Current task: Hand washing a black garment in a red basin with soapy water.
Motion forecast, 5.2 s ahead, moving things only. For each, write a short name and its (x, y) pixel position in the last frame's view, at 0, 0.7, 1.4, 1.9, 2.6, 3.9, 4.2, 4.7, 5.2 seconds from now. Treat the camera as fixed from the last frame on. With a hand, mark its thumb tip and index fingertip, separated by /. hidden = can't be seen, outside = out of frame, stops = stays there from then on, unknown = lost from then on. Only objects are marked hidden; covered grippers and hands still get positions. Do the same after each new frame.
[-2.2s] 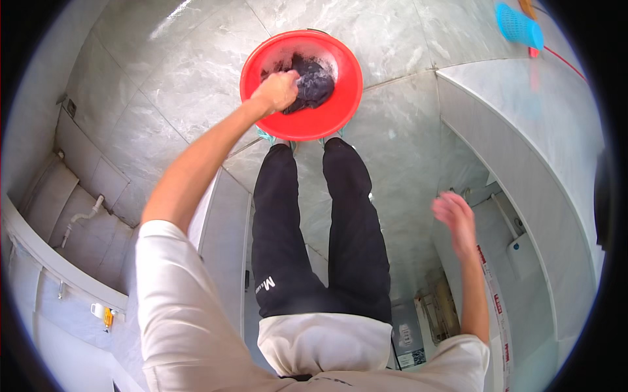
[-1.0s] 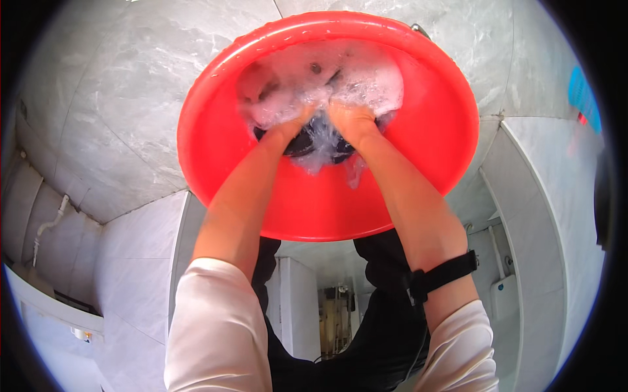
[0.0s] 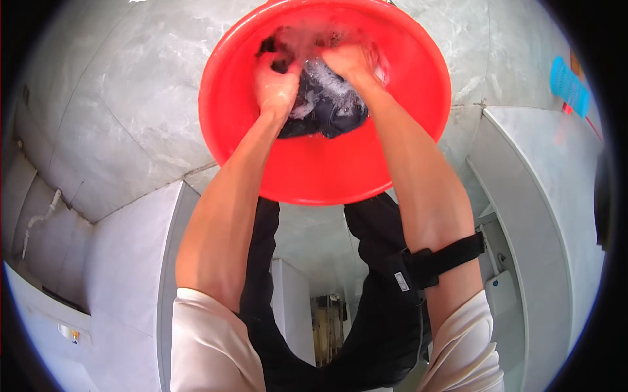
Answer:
black garment: (322, 98) (303, 73) (313, 105) (331, 102) (310, 90) (316, 109) (324, 120) (347, 187) (328, 171)
left hand: (306, 57)/(290, 53) (300, 78)/(284, 62) (296, 66)/(278, 59) (285, 61)/(273, 51) (310, 88)/(297, 73) (300, 59)/(293, 44) (302, 68)/(304, 65) (335, 127)/(336, 125) (327, 129)/(321, 130)
right hand: (312, 46)/(326, 31) (300, 70)/(327, 34) (284, 38)/(295, 29) (310, 44)/(311, 29) (323, 93)/(339, 78) (316, 57)/(319, 48) (315, 58)/(315, 50) (332, 133)/(330, 127) (333, 154)/(336, 145)

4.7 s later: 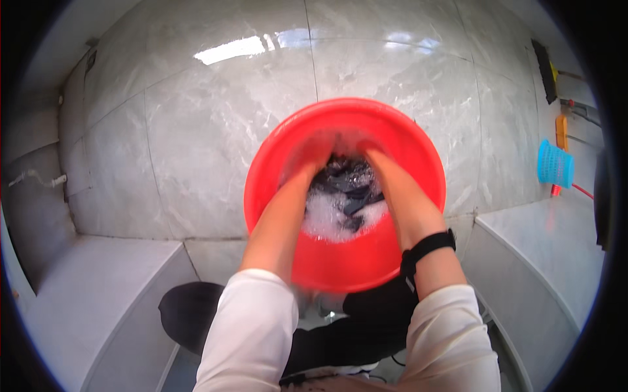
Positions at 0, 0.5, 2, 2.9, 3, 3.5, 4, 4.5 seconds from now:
black garment: (343, 186) (324, 171) (339, 171) (330, 132) (331, 133) (346, 167) (331, 138) (341, 146)
left hand: (331, 127)/(332, 125) (323, 129)/(317, 130) (316, 114)/(314, 108) (328, 119)/(314, 106) (320, 116)/(310, 110) (326, 122)/(323, 121) (309, 95)/(305, 96) (297, 84)/(317, 70)
right hand: (328, 133)/(326, 126) (330, 154)/(332, 144) (332, 131)/(335, 127) (326, 153)/(328, 114) (328, 154)/(329, 115) (331, 148)/(337, 141) (332, 102)/(336, 87) (369, 75)/(346, 65)

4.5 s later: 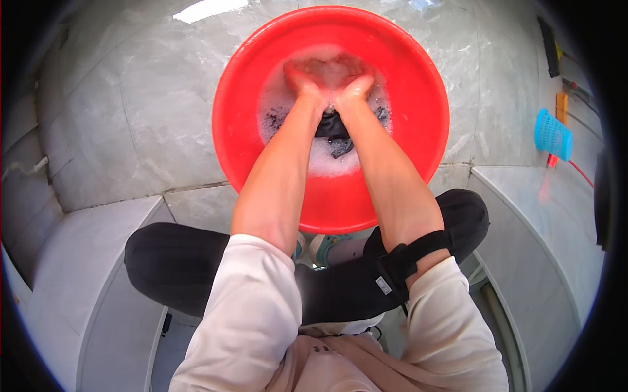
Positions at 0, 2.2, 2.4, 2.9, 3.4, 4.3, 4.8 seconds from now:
black garment: (331, 123) (319, 105) (313, 111) (323, 149) (313, 109) (335, 85) (318, 93)
left hand: (295, 55)/(317, 46) (320, 95)/(307, 75) (307, 100)/(296, 91) (315, 122)/(308, 116) (297, 112)/(280, 83) (324, 79)/(350, 75) (319, 74)/(307, 51)
right hand: (367, 57)/(346, 45) (329, 96)/(336, 73) (322, 101)/(331, 82) (326, 125)/(328, 118) (328, 83)/(333, 56) (346, 53)/(337, 55) (324, 83)/(332, 55)

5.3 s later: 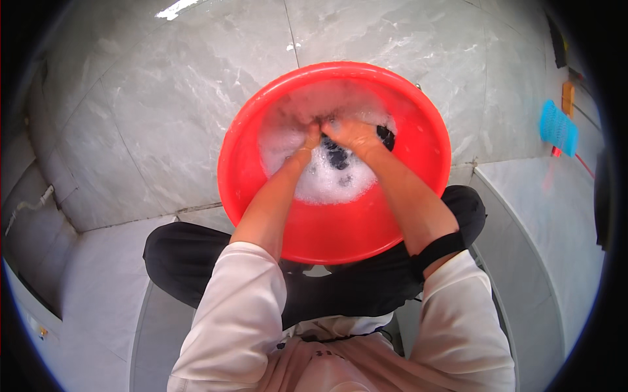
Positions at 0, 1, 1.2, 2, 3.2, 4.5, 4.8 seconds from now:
black garment: (339, 149) (344, 126) (354, 129) (346, 126) (342, 144) (354, 150) (344, 140)
left hand: (319, 116)/(305, 102) (343, 132)/(327, 135) (348, 109)/(345, 102) (334, 94)/(324, 80) (335, 135)/(314, 114) (336, 96)/(331, 92) (328, 86)/(321, 82)
right hand: (325, 127)/(326, 113) (351, 119)/(354, 114) (366, 96)/(377, 83) (339, 60)/(335, 60) (343, 140)/(340, 111) (344, 123)/(350, 116) (327, 103)/(335, 92)

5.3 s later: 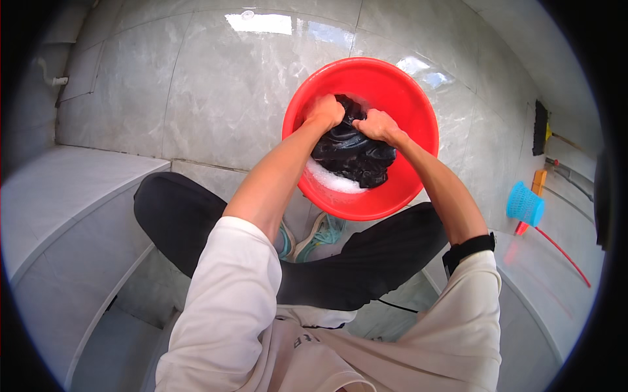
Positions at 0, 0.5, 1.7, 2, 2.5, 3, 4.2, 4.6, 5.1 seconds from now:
black garment: (351, 147) (342, 147) (331, 184) (342, 173) (341, 158) (349, 157) (341, 141) (354, 139) (345, 140)
left hand: (339, 101)/(335, 99) (348, 100)/(347, 98) (331, 143)/(328, 128) (365, 120)/(361, 110) (346, 125)/(345, 116) (362, 114)/(360, 112) (337, 91)/(339, 90) (346, 103)/(343, 100) (355, 124)/(349, 108)
right hand: (355, 119)/(369, 116) (360, 138)/(371, 134) (330, 154)/(335, 141) (348, 152)/(347, 143) (355, 115)/(361, 99) (355, 119)/(358, 123) (356, 125)/(361, 109) (338, 178)/(333, 154) (357, 128)/(369, 111)

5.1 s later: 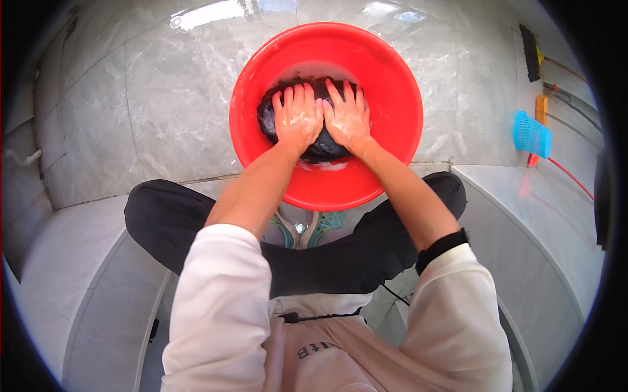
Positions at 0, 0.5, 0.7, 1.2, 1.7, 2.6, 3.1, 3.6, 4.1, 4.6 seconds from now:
black garment: (316, 120) (314, 133) (325, 154) (318, 151) (324, 121) (323, 125) (308, 125) (316, 117) (310, 133) (310, 165)
left hand: (321, 99)/(310, 84) (317, 122)/(308, 102) (323, 131)/(318, 116) (324, 96)/(322, 89) (312, 88)/(310, 84) (277, 84)/(281, 79) (283, 89)/(285, 87) (283, 91)/(286, 90) (315, 107)/(316, 80) (310, 120)/(311, 102)
right hand: (326, 103)/(333, 80) (325, 120)/(334, 100) (333, 131)/(340, 124) (328, 109)/(328, 111) (318, 75)/(321, 68) (318, 82)/(316, 92) (308, 166)/(328, 129) (297, 140)/(309, 129) (319, 118)/(322, 87) (317, 136)/(322, 108)

